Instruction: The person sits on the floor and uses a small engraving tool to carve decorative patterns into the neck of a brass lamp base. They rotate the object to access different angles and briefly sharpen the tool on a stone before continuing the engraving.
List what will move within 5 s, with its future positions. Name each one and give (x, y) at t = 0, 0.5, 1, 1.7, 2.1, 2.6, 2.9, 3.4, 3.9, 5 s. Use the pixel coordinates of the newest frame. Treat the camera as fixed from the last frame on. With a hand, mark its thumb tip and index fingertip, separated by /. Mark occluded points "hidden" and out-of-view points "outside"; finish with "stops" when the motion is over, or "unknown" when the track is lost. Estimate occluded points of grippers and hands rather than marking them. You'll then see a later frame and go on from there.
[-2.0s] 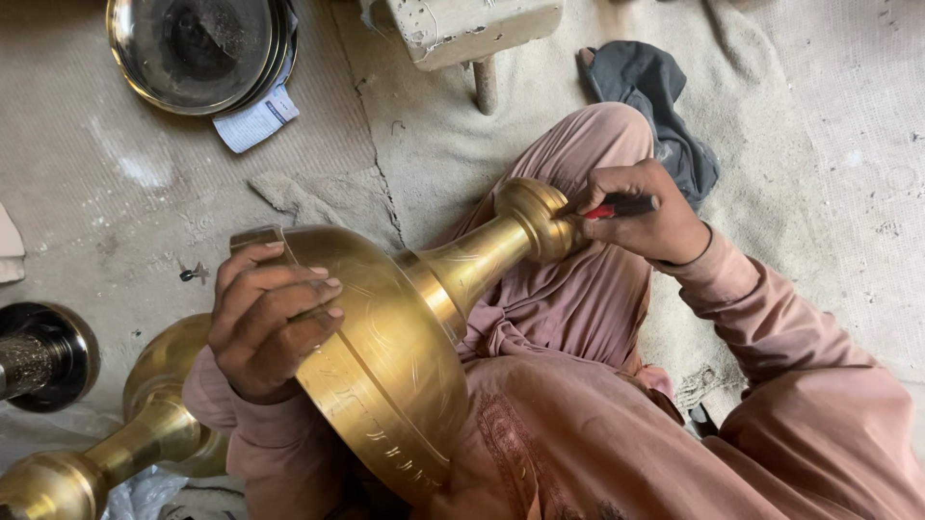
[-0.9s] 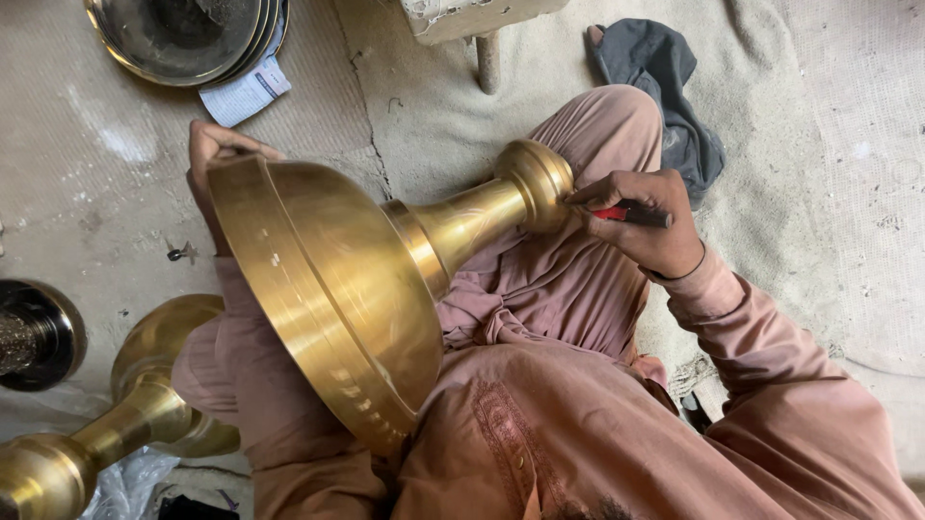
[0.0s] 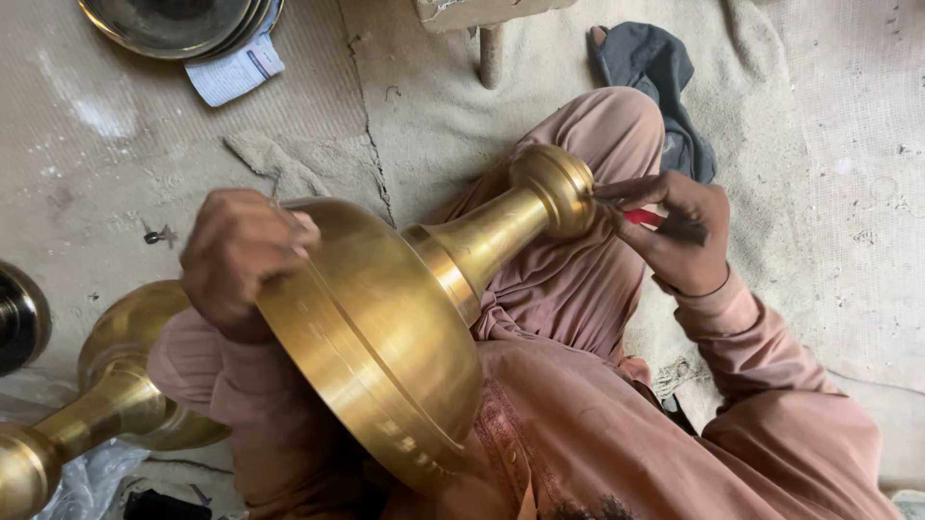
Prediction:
engraved brass lamp base: (405, 306) (420, 317) (409, 309) (389, 281) (375, 265) (385, 275) (411, 312) (406, 315) (403, 331) (383, 282)
red and black engraving tool: (650, 220) (640, 209) (638, 214) (638, 220) (629, 222) (598, 108) (619, 164) (662, 197) (661, 230) (654, 258)
left hand: (317, 236)/(292, 250) (366, 305)/(354, 313) (326, 223)/(299, 226) (618, 124)/(588, 128) (595, 129)/(570, 127) (528, 152)/(505, 141) (344, 225)/(319, 216) (338, 291)/(329, 288) (351, 328)/(339, 320) (301, 185)/(285, 189)
right hand: (606, 217)/(614, 207) (607, 220)/(615, 212) (603, 225)/(622, 225) (603, 225)/(607, 215) (599, 207)/(610, 209) (556, 98)/(572, 95) (576, 161)/(597, 163) (616, 193)/(624, 186) (620, 237)/(627, 229) (607, 251)/(620, 252)

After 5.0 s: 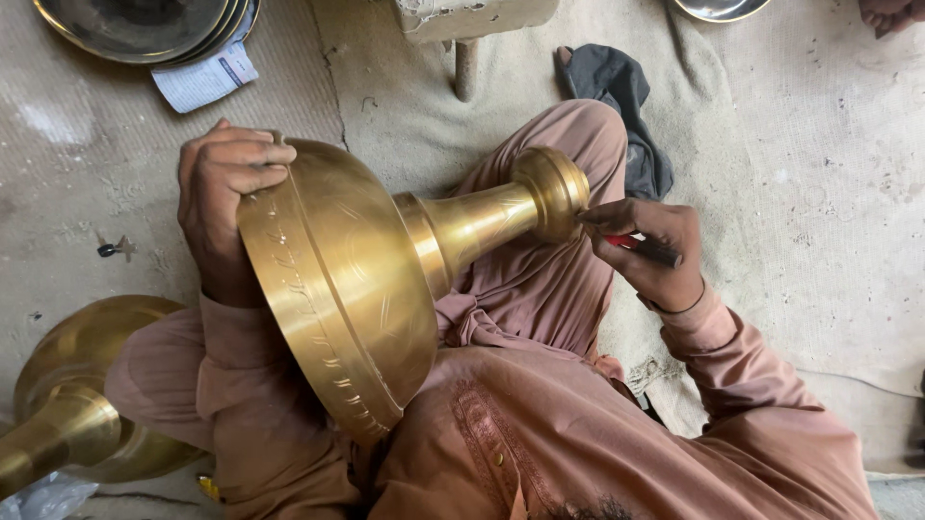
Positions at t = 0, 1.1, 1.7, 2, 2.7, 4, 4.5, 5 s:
engraved brass lamp base: (376, 266) (378, 270) (379, 272) (378, 270) (369, 270) (392, 307) (371, 287) (360, 264)
red and black engraving tool: (633, 243) (627, 205) (628, 221) (627, 254) (601, 153) (623, 197) (632, 237) (593, 279)
left hand: (293, 166)/(277, 171) (307, 200)/(287, 222) (304, 197)/(285, 216) (299, 190)/(280, 205) (360, 371)/(346, 370) (288, 226)/(257, 222) (275, 152)/(241, 152) (266, 112)/(237, 112)
right hand: (590, 238)/(601, 238) (587, 205)/(592, 198) (592, 228)/(596, 219) (589, 250)/(593, 243) (559, 146)/(574, 150) (591, 215)/(605, 203) (590, 237)/(593, 225) (564, 271)/(574, 268)

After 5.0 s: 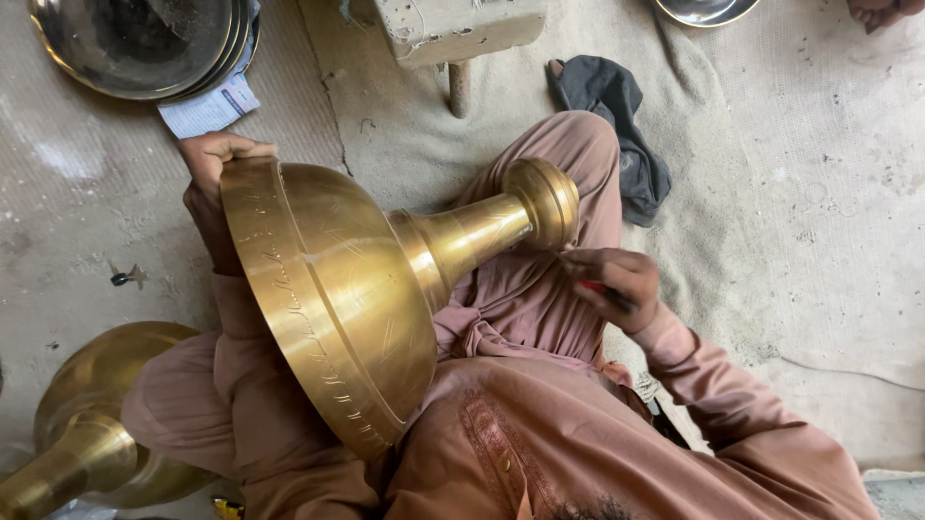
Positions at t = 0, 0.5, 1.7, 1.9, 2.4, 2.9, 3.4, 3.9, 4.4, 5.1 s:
engraved brass lamp base: (366, 285) (399, 329) (381, 311) (377, 293) (371, 283) (364, 283) (392, 327) stops
red and black engraving tool: (597, 287) (626, 242) (624, 248) (620, 261) (587, 286) (613, 173) (638, 202) (617, 212) (624, 241) (620, 226)
left hand: (270, 145)/(243, 147) (294, 261)/(273, 260) (286, 188)/(258, 193) (280, 168)/(257, 172) (277, 160)/(252, 150) (372, 411)/(374, 417) (283, 247)/(268, 261) (289, 245)/(266, 247) (282, 242)/(267, 239) (288, 249)/(275, 244)
right hand: (568, 281)/(578, 278) (596, 243)/(594, 232) (590, 252)/(593, 240) (586, 255)/(590, 247) (564, 279)/(563, 266) (576, 157)/(591, 162) (594, 202)/(603, 199) (586, 227)/(592, 215) (592, 246)/(590, 234) (586, 238)/(597, 228)

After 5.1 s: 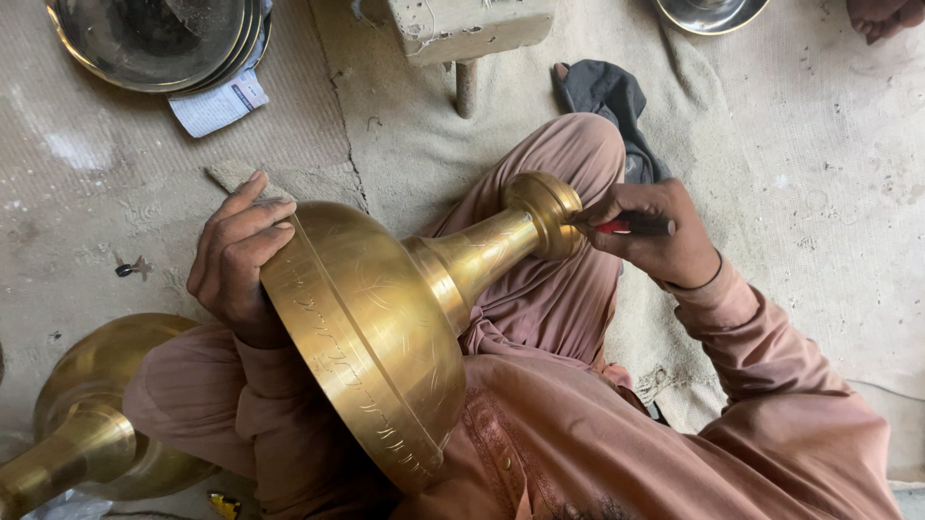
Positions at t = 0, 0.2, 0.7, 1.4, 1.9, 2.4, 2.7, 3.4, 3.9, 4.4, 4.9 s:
engraved brass lamp base: (395, 315) (395, 313) (385, 311) (380, 308) (380, 309) (382, 312) (388, 303) (398, 294) (391, 298) stops
red and black engraving tool: (622, 225) (624, 235) (615, 236) (595, 216) (594, 215) (601, 232) (603, 248) (609, 284) (602, 228) (602, 212) (604, 237)
left hand: (294, 235)/(281, 232) (296, 232)/(282, 227) (287, 225)/(275, 225) (289, 222)/(279, 225) (296, 221)/(279, 224) (300, 204)/(285, 210) (295, 190)/(286, 195) (301, 179)/(294, 185) (300, 181)/(287, 190) (304, 190)/(293, 192) (294, 187)/(292, 188)
right hand: (588, 236)/(600, 227) (592, 245)/(597, 235) (583, 232)/(578, 217) (565, 216)/(567, 205) (565, 217)/(570, 209) (566, 230)/(579, 219) (570, 238)/(581, 236) (583, 257)/(592, 256) (572, 219)/(579, 215) (571, 212)/(584, 204) (570, 227)/(584, 221)

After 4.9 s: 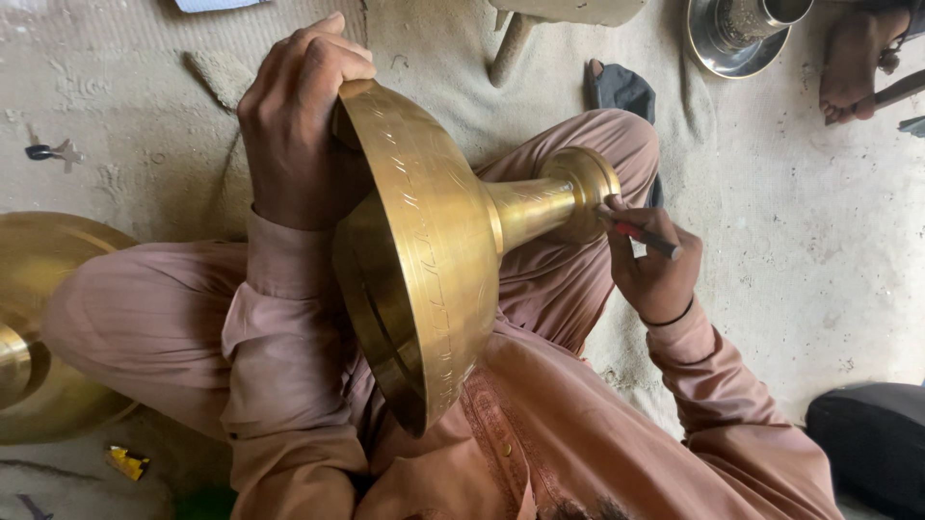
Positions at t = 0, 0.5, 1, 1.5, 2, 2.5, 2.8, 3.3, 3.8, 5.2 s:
engraved brass lamp base: (439, 238) (440, 235) (447, 239) (436, 221) (466, 262) (461, 265) (464, 268) (459, 272) (451, 258) (452, 254)
red and black engraving tool: (637, 233) (624, 262) (665, 226) (652, 136) (663, 190) (643, 197) (651, 210) (650, 242) (638, 263) (633, 197)
left hand: (372, 79)/(357, 85) (368, 72)/(354, 83) (421, 167)/(380, 113) (456, 346)/(437, 317) (415, 218)/(406, 231) (422, 206)/(413, 222) (429, 196)/(420, 213) (427, 169)/(406, 192) (399, 104)/(379, 127) (411, 139)/(395, 162)
right hand: (604, 217)/(621, 212) (598, 232)/(613, 232) (633, 202)/(639, 207) (616, 130)/(617, 131) (616, 191)/(626, 183) (610, 209)/(614, 198) (613, 219)/(620, 207) (614, 231)/(628, 224) (607, 235)/(622, 237) (603, 200)/(611, 191)

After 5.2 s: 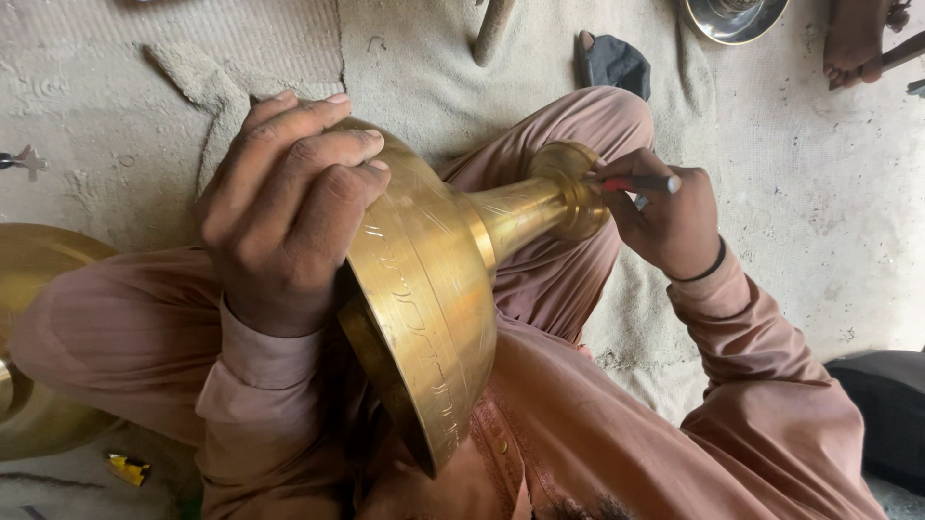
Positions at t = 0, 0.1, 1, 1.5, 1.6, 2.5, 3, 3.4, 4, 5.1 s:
engraved brass lamp base: (438, 263) (437, 264) (432, 271) (430, 269) (431, 266) (436, 280) (431, 279) (428, 275) (416, 249) (420, 261)
red and black engraving tool: (630, 183) (630, 181) (629, 241) (619, 271) (610, 278) (670, 146) (628, 171) (635, 181) (635, 215) (633, 201)
left hand: (387, 142)/(371, 168) (386, 140)/(371, 167) (365, 124)/(357, 150) (354, 127)/(347, 149) (358, 121)/(347, 145) (381, 178)/(365, 175) (369, 145)/(358, 159) (350, 129)/(344, 143) (332, 82)/(323, 94) (336, 109)/(329, 126)
right hand: (599, 188)/(607, 178) (596, 191)/(603, 181) (593, 223)/(609, 220) (590, 237)/(605, 241) (585, 245)/(614, 246) (624, 152)/(633, 150) (599, 177)/(603, 168) (602, 185)/(611, 177) (599, 199)/(613, 199) (595, 187)/(602, 179)

